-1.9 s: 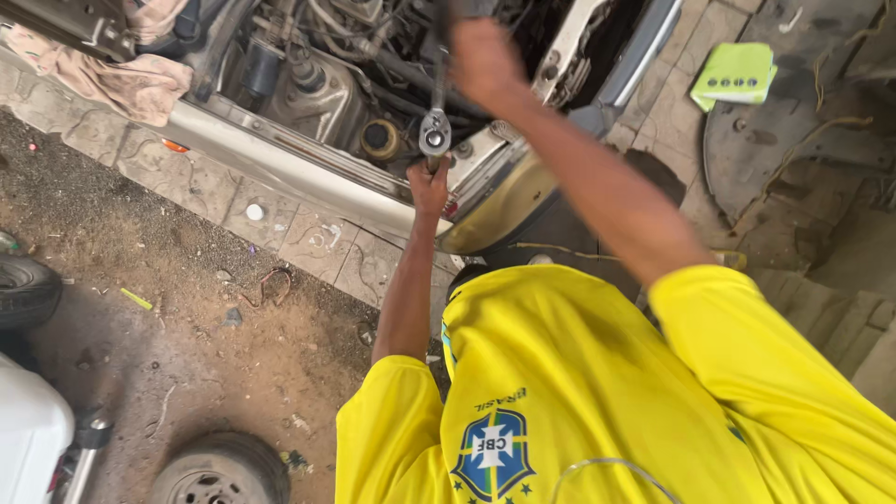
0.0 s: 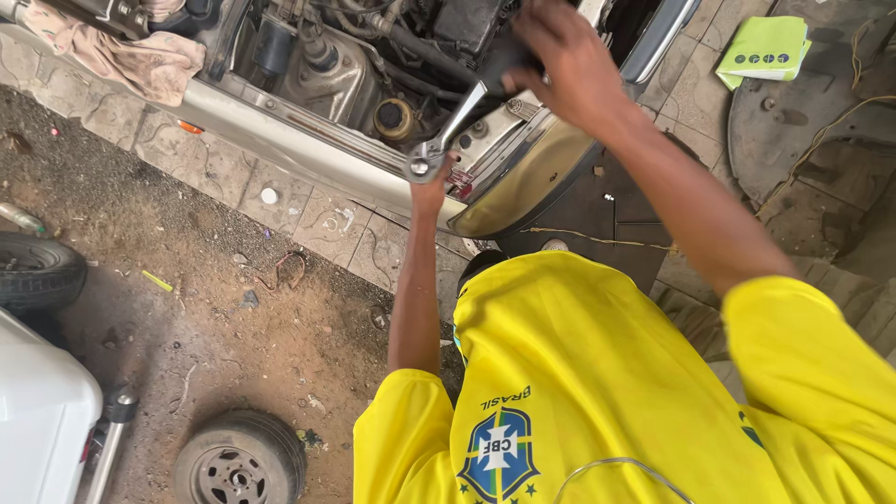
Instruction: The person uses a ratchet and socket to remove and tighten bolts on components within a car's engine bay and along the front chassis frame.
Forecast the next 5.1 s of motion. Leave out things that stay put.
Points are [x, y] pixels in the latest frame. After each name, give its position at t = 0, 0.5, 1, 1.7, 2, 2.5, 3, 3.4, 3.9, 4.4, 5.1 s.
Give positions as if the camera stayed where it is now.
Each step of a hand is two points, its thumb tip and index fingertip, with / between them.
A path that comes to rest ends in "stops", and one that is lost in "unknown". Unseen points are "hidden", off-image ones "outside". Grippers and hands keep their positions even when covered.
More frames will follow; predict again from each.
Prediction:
chrome ratchet wrench with dark grip and socket extension: [479, 92] [427, 224] [447, 66] [502, 183] [482, 61] [427, 201] [495, 77] [381, 160] [503, 92] [376, 144] [489, 43]
left hand: [450, 158]/[445, 153] [456, 156]/[452, 153] [456, 160]/[453, 154] [454, 156]/[451, 157] [466, 159]/[464, 158] [459, 149]/[455, 153] [466, 158]/[464, 157] [463, 149]/[460, 148] [462, 152]/[453, 147] [472, 137]/[467, 135] [472, 137]/[469, 127]
right hand: [505, 85]/[508, 37] [438, 265]/[424, 250] unknown

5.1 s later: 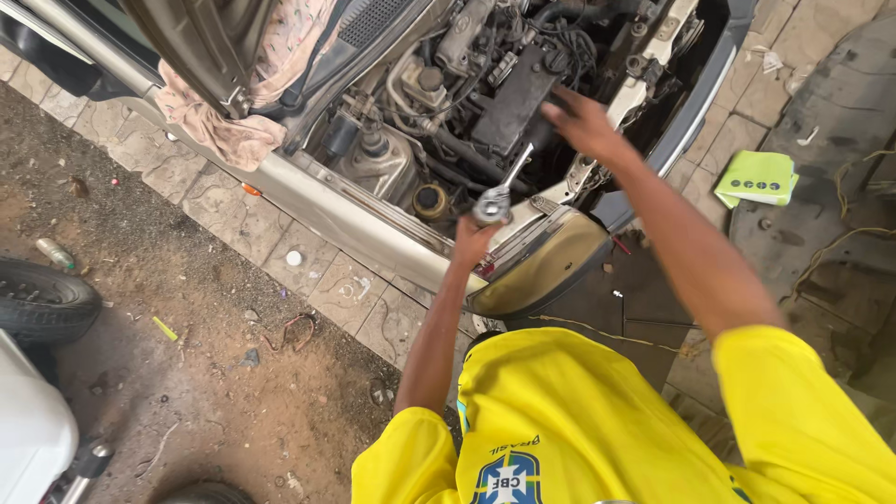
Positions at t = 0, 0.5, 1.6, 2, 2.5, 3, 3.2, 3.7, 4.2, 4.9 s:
chrome ratchet wrench with dark grip and socket extension: [526, 151] [465, 274] [521, 267] [514, 292] [646, 291] [694, 319] [695, 321] [694, 328] [695, 324] [688, 326]
left hand: [502, 224]/[500, 216] [489, 215]/[481, 213] [473, 234]/[473, 235] [492, 240]/[484, 238] [468, 260]/[477, 247] [472, 253]/[469, 242] [474, 254]/[464, 249] [430, 207]/[421, 213] [403, 221]/[390, 220] [401, 224]/[407, 217]
right hand: [542, 115]/[550, 88] [449, 350]/[451, 332] [526, 246]/[521, 208] [492, 295]/[488, 249] [614, 277]/[604, 273] [672, 293]/[674, 294] [672, 295]/[676, 299] [670, 305]/[673, 310] [669, 301]/[672, 305] [663, 306]/[668, 312]

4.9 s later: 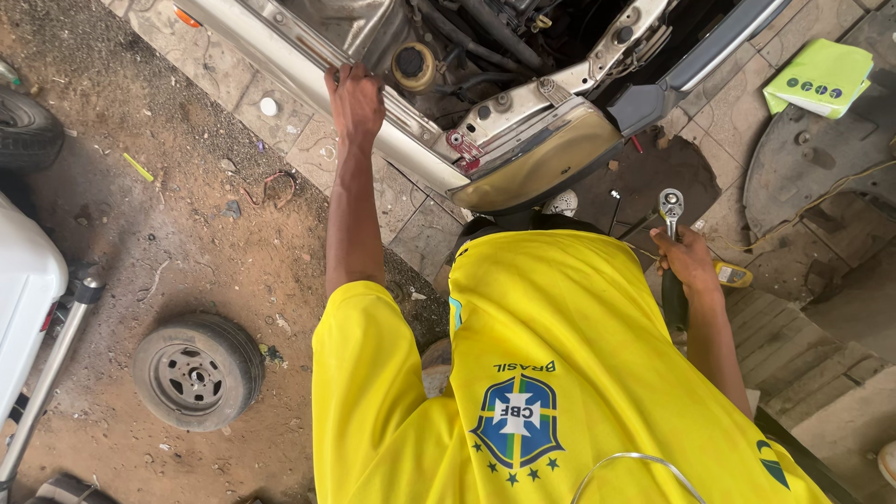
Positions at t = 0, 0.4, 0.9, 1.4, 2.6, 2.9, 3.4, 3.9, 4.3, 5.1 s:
chrome ratchet wrench with dark grip and socket extension: [672, 258] [671, 263] [668, 260] [664, 266] [659, 291] [659, 308] [660, 312] [693, 288] [693, 166] [634, 98]
left hand: [371, 93]/[380, 85] [392, 117]/[399, 104] [419, 140]/[430, 132] [491, 121]/[489, 95] [537, 88]/[544, 84] [536, 86]/[534, 87] [539, 90]/[532, 91] [546, 83]/[553, 71] [565, 96]/[577, 88] [570, 78]/[565, 73]
right hand: [653, 234]/[656, 239] [652, 238]/[656, 243] [648, 239]/[652, 242] [645, 245]/[651, 253] [645, 271]/[647, 275] [650, 282]/[648, 285] [649, 288]/[650, 294] [677, 263]/[678, 254] [670, 148]/[661, 137] [605, 80]/[609, 78]

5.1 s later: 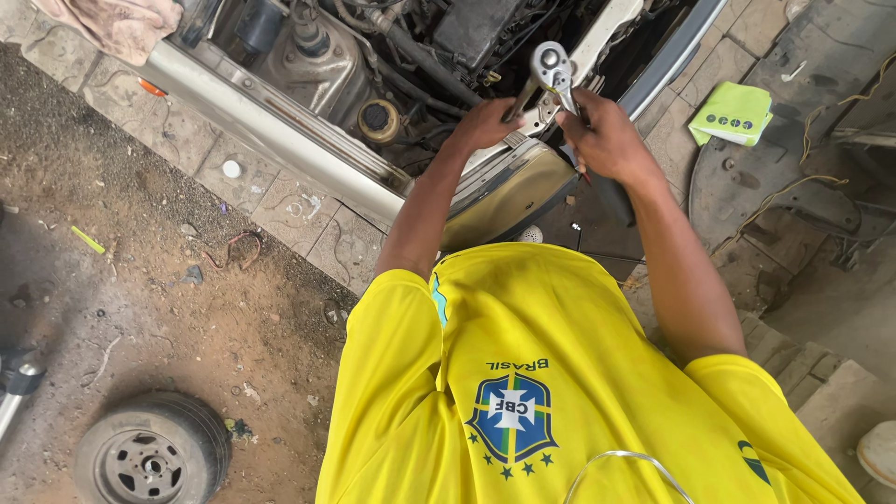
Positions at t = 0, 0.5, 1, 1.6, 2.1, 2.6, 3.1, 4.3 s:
chrome ratchet wrench with dark grip and socket extension: [582, 133] [596, 28] [477, 79] [602, 16] [486, 147] [548, 20] [546, 56] [744, 303]
left hand: [523, 121]/[518, 117] [550, 106]/[545, 103] [560, 105]/[558, 97] [546, 105]/[544, 103] [513, 103]/[513, 96] [518, 107]/[509, 104] [488, 142]/[504, 112] [497, 131]/[490, 137]
right hand: [556, 117]/[559, 116] [589, 47]/[591, 13] [517, 99]/[491, 71] [609, 30]/outside [503, 163]/[488, 166] unknown

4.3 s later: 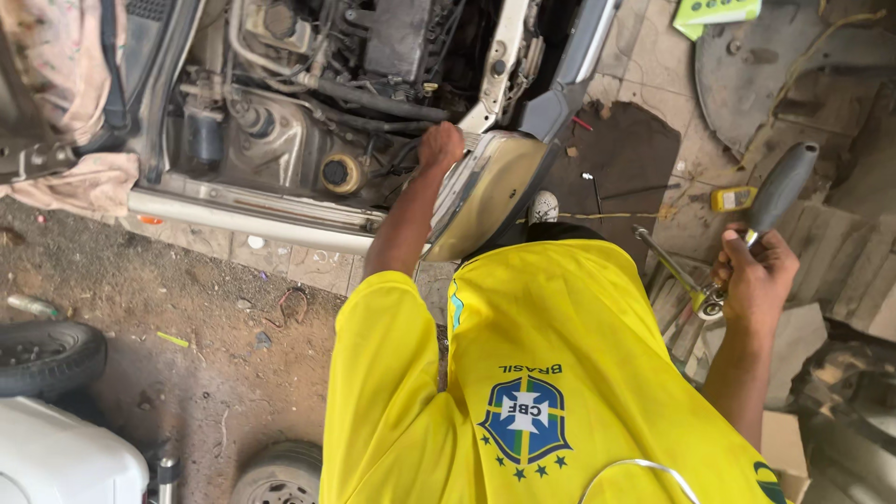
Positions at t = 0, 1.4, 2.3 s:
chrome ratchet wrench with dark grip and socket extension: [749, 241] [712, 252] [663, 251]
right hand: [728, 234]/[731, 231] [695, 247]/[698, 247] [645, 246]/[651, 247]

